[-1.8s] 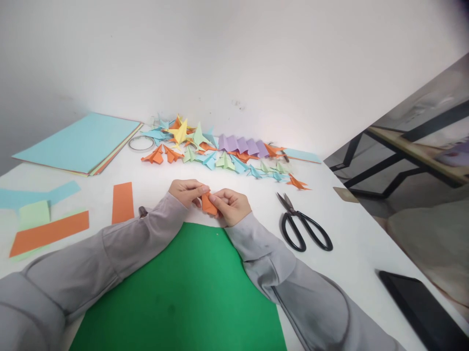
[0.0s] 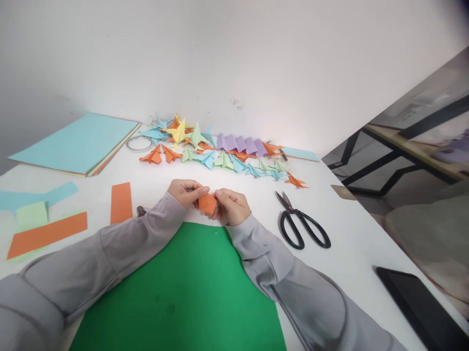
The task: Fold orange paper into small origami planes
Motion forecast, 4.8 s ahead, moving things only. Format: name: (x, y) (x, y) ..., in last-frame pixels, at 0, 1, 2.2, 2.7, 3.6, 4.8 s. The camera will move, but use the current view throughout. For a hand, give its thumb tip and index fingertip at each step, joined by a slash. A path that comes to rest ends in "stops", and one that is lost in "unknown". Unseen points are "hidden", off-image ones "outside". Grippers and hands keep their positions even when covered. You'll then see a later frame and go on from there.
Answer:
small folded orange paper: (207, 204) (209, 199) (216, 194) (219, 193) (220, 197) (215, 210)
left hand: (213, 189)/(206, 195) (209, 181)/(206, 193) (213, 192)/(214, 192) (213, 192)/(213, 193) (216, 202)/(216, 203) (220, 210)/(209, 217)
right hand: (214, 189)/(209, 201) (212, 188)/(211, 196) (218, 186)/(217, 188) (225, 181)/(216, 187) (218, 185)/(217, 187) (209, 196)/(214, 207)

